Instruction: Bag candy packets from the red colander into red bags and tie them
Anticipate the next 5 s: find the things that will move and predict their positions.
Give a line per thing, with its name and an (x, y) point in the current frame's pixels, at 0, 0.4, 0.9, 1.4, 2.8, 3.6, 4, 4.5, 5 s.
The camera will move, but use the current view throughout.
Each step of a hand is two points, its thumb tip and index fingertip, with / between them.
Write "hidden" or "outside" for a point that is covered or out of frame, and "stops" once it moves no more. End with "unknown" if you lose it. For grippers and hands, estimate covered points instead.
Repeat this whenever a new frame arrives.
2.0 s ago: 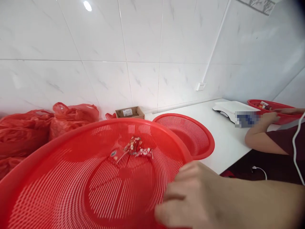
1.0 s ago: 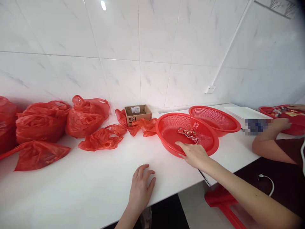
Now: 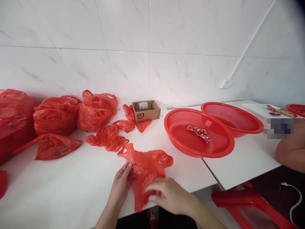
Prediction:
red plastic colander: (199, 132) (199, 132) (199, 132) (199, 132) (199, 133) (191, 135) stops
red plastic bag: (144, 170) (142, 171) (153, 160) (146, 167) (151, 181) (157, 184) (154, 173) (145, 158) (150, 157)
red candy packet with gold pattern: hidden hidden hidden hidden hidden (194, 134) (171, 145) (134, 147) (128, 163)
left hand: (133, 164)/(135, 165) (118, 172)/(114, 162) (144, 180)/(148, 170) (124, 182)/(96, 163) (124, 184)/(130, 166) (129, 173)/(131, 161) (128, 162)/(132, 153) (129, 152)/(134, 151) (130, 155)/(131, 164)
right hand: (150, 197)/(145, 195) (169, 167)/(168, 152) (151, 178)/(147, 173) (171, 168)/(164, 167) (190, 156)/(186, 144) (197, 137)/(195, 134) (173, 136)/(162, 134) (135, 150)/(135, 148) (129, 167)/(127, 167)

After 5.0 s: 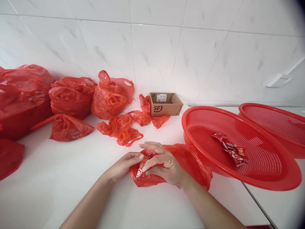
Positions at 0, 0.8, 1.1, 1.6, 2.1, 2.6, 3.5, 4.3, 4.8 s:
red plastic bag: (174, 165) (162, 151) (161, 149) (154, 154) (168, 174) (168, 174) (175, 183) (171, 176) (171, 176)
red candy packet with gold pattern: (143, 167) (149, 158) (152, 158) (174, 176) stops
red candy packet with black lettering: (220, 137) (220, 137) (220, 137) (220, 137) (221, 136) (213, 124) (155, 167) (162, 184) (162, 184)
slim dark red candy packet: hidden hidden hidden hidden hidden hidden (225, 158) (222, 147) (221, 144)
left hand: (145, 155)/(145, 166) (143, 150)/(141, 157) (142, 149)/(142, 143) (141, 155)/(141, 137) (147, 167)/(153, 146) (148, 168)/(153, 146) (152, 172)/(153, 174) (147, 170)/(151, 144) (148, 169)/(152, 145)
right hand: (145, 174)/(142, 173) (151, 152)/(150, 156) (153, 150)/(152, 153) (178, 145)/(170, 142) (222, 143)/(215, 132) (218, 125)/(215, 121) (162, 157)/(156, 162) (192, 146)/(185, 139) (223, 151)/(219, 147)

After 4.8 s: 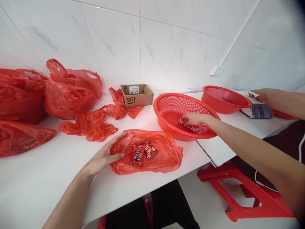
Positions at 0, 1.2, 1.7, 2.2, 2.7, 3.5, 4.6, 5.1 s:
red plastic colander: (186, 116) (186, 116) (186, 116) (186, 116) (186, 116) (186, 116) (186, 116) (191, 109)
slim dark red candy packet: (184, 122) (157, 146) stops
red and white candy packet: (194, 128) hidden hidden (168, 122) (168, 108) (137, 151) stops
right hand: (185, 126)/(183, 124) (170, 128)/(162, 122) (188, 132)/(185, 130) (171, 128)/(163, 122) (169, 109)/(168, 111) (185, 121)/(182, 113) (164, 134)/(157, 134) (191, 123)/(184, 119)

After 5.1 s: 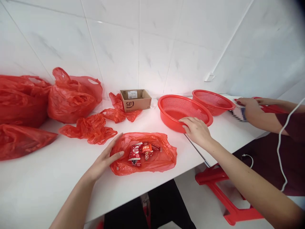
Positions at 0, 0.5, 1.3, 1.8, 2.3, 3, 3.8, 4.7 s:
red plastic colander: (184, 113) (195, 107) stops
red plastic bag: (143, 153) (142, 153) (137, 135) (151, 143) (139, 164) (140, 145) (132, 154) (134, 144)
left hand: (124, 150)/(122, 135) (115, 170)/(116, 171) (75, 86)/(80, 81) (135, 111)/(133, 92) (141, 108)/(144, 123) (118, 135)/(134, 128) (97, 160)/(107, 171) (121, 138)/(116, 137)
right hand: (185, 126)/(179, 123) (168, 148)/(167, 147) (179, 96)/(179, 101) (175, 95)/(176, 101) (142, 115)/(134, 110) (137, 117)/(125, 118) (157, 131)/(156, 135) (148, 127)/(147, 129)

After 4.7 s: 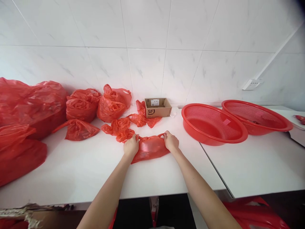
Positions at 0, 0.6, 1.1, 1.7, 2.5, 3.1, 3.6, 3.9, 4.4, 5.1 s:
red plastic bag: (151, 148) (151, 148) (150, 148) (152, 150) (151, 152) (148, 150) (154, 162) (151, 161) (148, 162) (152, 167)
left hand: (140, 139)/(137, 138) (140, 143)/(137, 141) (135, 146)/(132, 144) (140, 135)/(144, 134) (142, 143)/(140, 142) (131, 137)/(136, 133) (157, 139)/(153, 145) (148, 134)/(153, 135) (150, 148)/(153, 144) (144, 152)/(153, 145)
right hand: (165, 134)/(163, 136) (164, 137)/(165, 137) (172, 137)/(170, 136) (164, 133)/(160, 132) (163, 139)/(160, 137) (166, 135)/(163, 135) (149, 131)/(148, 126) (157, 128)/(157, 130) (161, 145)/(160, 143) (154, 145)/(153, 144)

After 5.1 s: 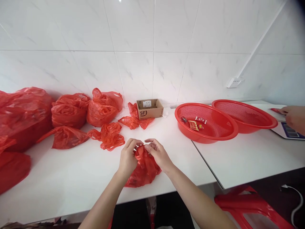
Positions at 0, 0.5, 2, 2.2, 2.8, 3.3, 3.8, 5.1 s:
red plastic bag: (143, 169) (140, 178) hidden hidden (50, 152) stops
crumpled red plastic bag: (109, 135) (109, 135) (109, 135) (109, 135) (109, 135) (114, 133) (144, 160) (119, 164)
left hand: (136, 155)/(144, 147) (142, 156)/(144, 156) unknown
right hand: (146, 146)/(145, 146) (142, 159)/(144, 159) (158, 160)/(158, 161) (158, 160)/(157, 161) (158, 160)/(157, 161) (158, 159)/(157, 161) (149, 162)/(148, 155) (184, 141)/(183, 147)

